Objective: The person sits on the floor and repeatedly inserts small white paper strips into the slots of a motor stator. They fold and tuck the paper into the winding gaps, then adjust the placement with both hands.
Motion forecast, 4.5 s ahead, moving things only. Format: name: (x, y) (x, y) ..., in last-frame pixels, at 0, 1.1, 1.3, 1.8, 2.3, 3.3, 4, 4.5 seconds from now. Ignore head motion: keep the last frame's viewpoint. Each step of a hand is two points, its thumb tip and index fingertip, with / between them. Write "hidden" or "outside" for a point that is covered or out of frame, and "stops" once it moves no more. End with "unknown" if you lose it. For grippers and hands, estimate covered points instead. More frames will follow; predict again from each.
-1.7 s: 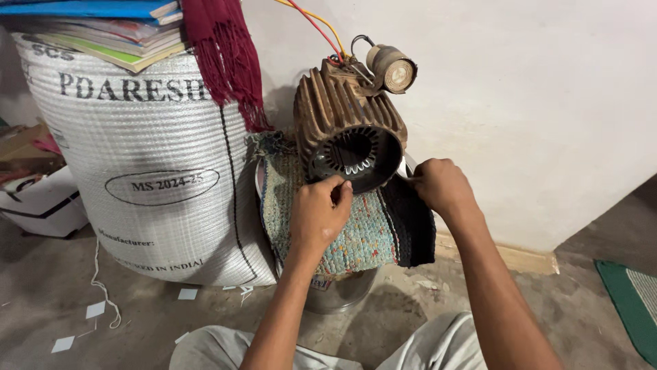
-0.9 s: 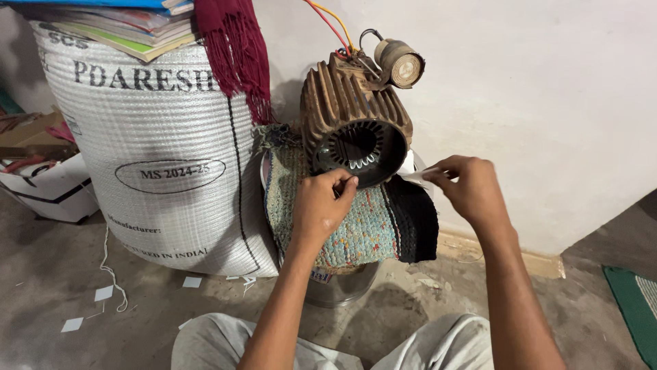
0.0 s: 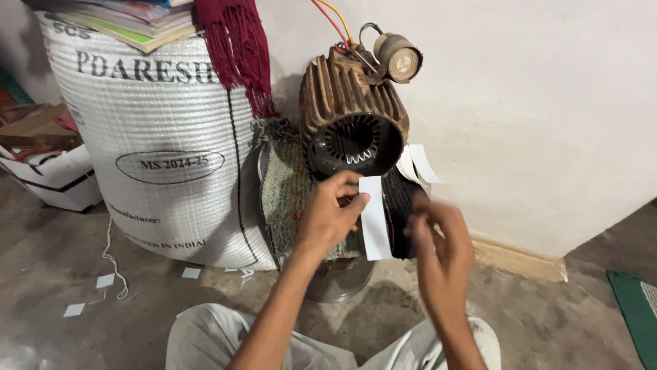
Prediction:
white paper strip: (374, 218) (356, 209) (351, 207) (359, 216) (358, 211) (354, 219) (359, 219) (355, 224)
left hand: (369, 195)/(365, 186) (358, 179)/(354, 175) (356, 180)/(355, 172) (357, 187)/(358, 177) (351, 185)/(350, 182) (354, 186)/(350, 181) (350, 185)/(349, 183) (350, 189)/(347, 187)
right hand: (405, 225)/(409, 204) (363, 178)/(363, 175) (361, 181)/(361, 178) (362, 180)/(361, 180) (362, 185)/(359, 181) (358, 188)/(360, 183) (365, 187)/(361, 186) (359, 189)/(362, 186)

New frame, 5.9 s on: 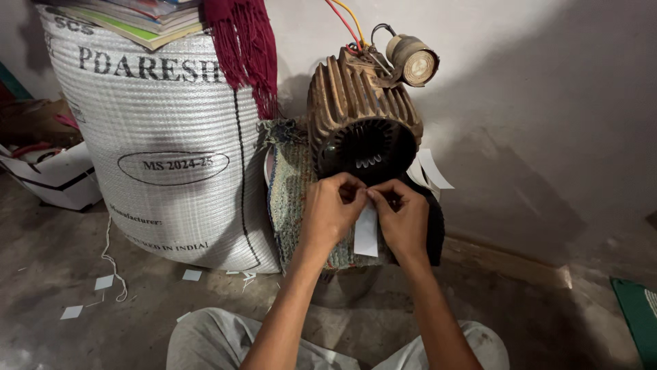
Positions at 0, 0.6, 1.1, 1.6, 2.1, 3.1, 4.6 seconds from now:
white paper strip: (366, 228) (366, 231) (371, 229) (362, 232) (363, 225) (360, 222) (345, 220)
left hand: (363, 190)/(360, 188) (367, 193)/(361, 192) (365, 194)/(364, 188) (365, 190)/(359, 193) (360, 192)/(358, 187) (347, 185)/(348, 179) (347, 192)/(343, 190)
right hand: (371, 192)/(371, 191) (379, 195)/(381, 195) (374, 193)/(374, 193) (374, 195)/(375, 195) (370, 191)/(367, 191) (359, 189)/(358, 186) (354, 191)/(350, 193)

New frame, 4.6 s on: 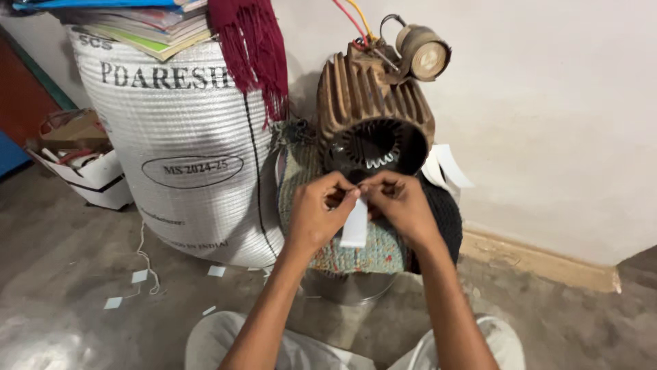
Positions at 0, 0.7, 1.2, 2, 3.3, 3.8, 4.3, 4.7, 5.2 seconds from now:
white paper strip: (355, 222) (358, 211) (355, 218) (360, 222) (368, 214) (366, 221) (372, 226) (363, 225) (366, 225)
right hand: (366, 191)/(361, 193) (368, 189)/(368, 187) (365, 188)/(364, 188) (368, 188)/(369, 189) (381, 184)/(381, 181) (372, 189)/(372, 185) (368, 191)/(368, 189) (374, 187)/(370, 184) (365, 192)/(367, 195)

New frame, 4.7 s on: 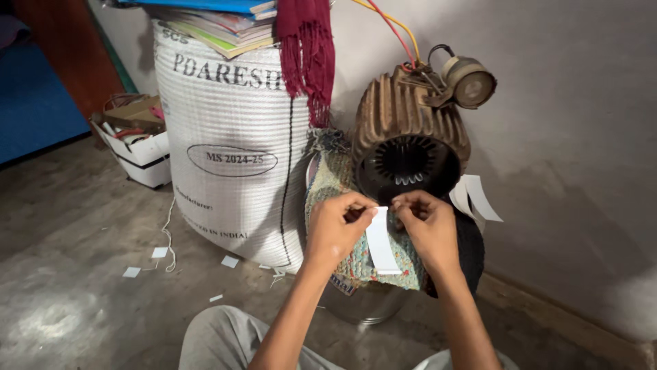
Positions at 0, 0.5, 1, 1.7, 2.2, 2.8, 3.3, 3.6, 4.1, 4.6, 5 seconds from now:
white paper strip: (380, 242) (382, 243) (382, 243) (382, 245) (383, 237) (383, 191) (378, 225) (381, 232) (376, 236) (378, 233) (389, 238)
left hand: (375, 211)/(374, 205) (377, 211)/(377, 206) (377, 211)/(377, 207) (384, 211)/(374, 211) (373, 202)/(372, 201) (361, 190)/(366, 195) (386, 199)/(384, 190) (387, 195)/(385, 189) (384, 200)/(384, 194) (383, 204)/(378, 202) (382, 203)/(380, 202)
right hand: (397, 204)/(394, 201) (387, 209)/(388, 212) (386, 208)/(390, 211) (394, 209)/(395, 208) (396, 204)/(394, 208) (414, 203)/(416, 203) (393, 196)/(395, 193) (391, 203)/(391, 196) (388, 206)/(393, 208) (400, 207)/(404, 209) (388, 207)/(388, 206)

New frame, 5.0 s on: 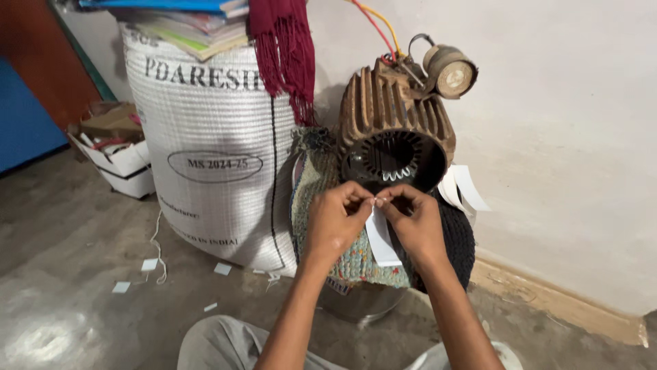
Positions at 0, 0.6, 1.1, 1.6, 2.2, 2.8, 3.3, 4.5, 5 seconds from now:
white paper strip: (380, 235) (383, 222) (378, 222) (376, 227) (389, 210) (372, 238) (378, 230) (386, 222) (390, 234)
left hand: (371, 200)/(369, 198) (370, 194)/(370, 190) (361, 199)/(358, 195) (370, 194)/(369, 191) (348, 189)/(348, 184) (374, 199)/(366, 194) (381, 196)/(370, 193) (381, 198)/(377, 195) (382, 210)/(372, 209)
right hand: (377, 203)/(377, 202) (377, 204)/(377, 198) (369, 201)/(370, 193) (378, 192)/(381, 188) (408, 190)/(406, 189) (383, 192)/(383, 189) (398, 188)/(396, 188) (391, 201)/(389, 201) (396, 215)/(396, 211)

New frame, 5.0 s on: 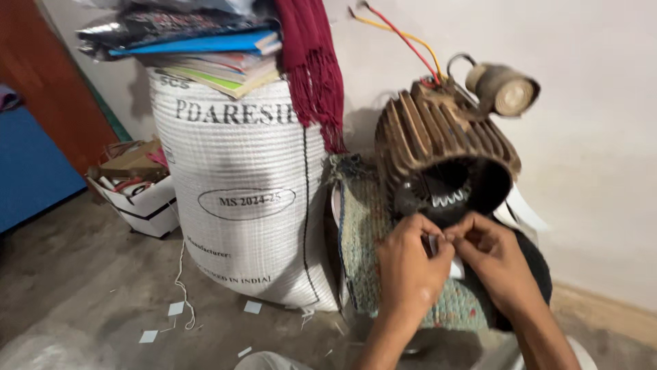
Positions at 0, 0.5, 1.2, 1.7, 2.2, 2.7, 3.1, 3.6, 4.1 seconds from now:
white paper strip: (452, 262) (452, 257) (454, 228) (449, 231) (457, 228) (446, 228) (465, 224) (459, 219) (457, 219)
left hand: (445, 238)/(432, 238) (463, 233)/(441, 232) (446, 223)/(443, 218) (442, 216)/(441, 211) (453, 223)/(449, 218) (449, 216)/(443, 211) (439, 211)/(430, 206) (432, 223)/(423, 217) (426, 225)/(420, 198)
right hand: (451, 240)/(450, 235) (460, 235)/(456, 228) (469, 222)/(470, 219) (455, 213)/(455, 210) (468, 208)/(462, 210) (451, 221)/(451, 220) (487, 218)/(486, 221) (492, 207)/(491, 200) (488, 219)/(488, 202)

